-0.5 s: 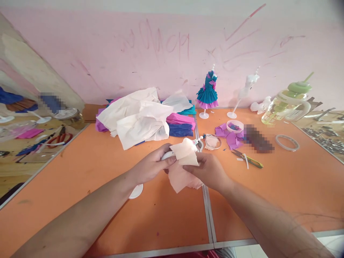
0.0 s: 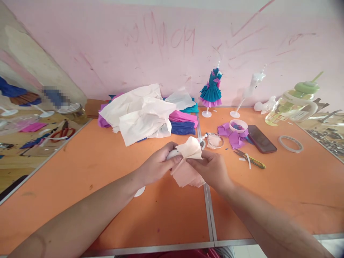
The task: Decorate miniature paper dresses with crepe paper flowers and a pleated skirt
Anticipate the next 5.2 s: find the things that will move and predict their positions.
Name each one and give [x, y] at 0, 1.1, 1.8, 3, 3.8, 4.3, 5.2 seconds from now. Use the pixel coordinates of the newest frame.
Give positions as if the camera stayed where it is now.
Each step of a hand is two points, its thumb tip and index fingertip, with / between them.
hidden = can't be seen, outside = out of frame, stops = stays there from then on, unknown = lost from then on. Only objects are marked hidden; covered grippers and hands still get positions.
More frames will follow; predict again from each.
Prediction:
peach crepe paper: [189, 160] [189, 166] [187, 161] [187, 160] [185, 164] [186, 165] [186, 169]
left hand: [181, 155]/[182, 153] [183, 164]/[183, 155] [178, 156]/[181, 149] [180, 157]/[181, 147] [177, 152]/[179, 145] [176, 155]/[178, 146] [178, 160]/[181, 150]
right hand: [189, 159]/[188, 157] [195, 157]/[202, 160] [197, 158]/[197, 161] [186, 163]/[186, 162] [192, 164]/[196, 169] [186, 176]/[183, 171] [187, 167]/[188, 165]

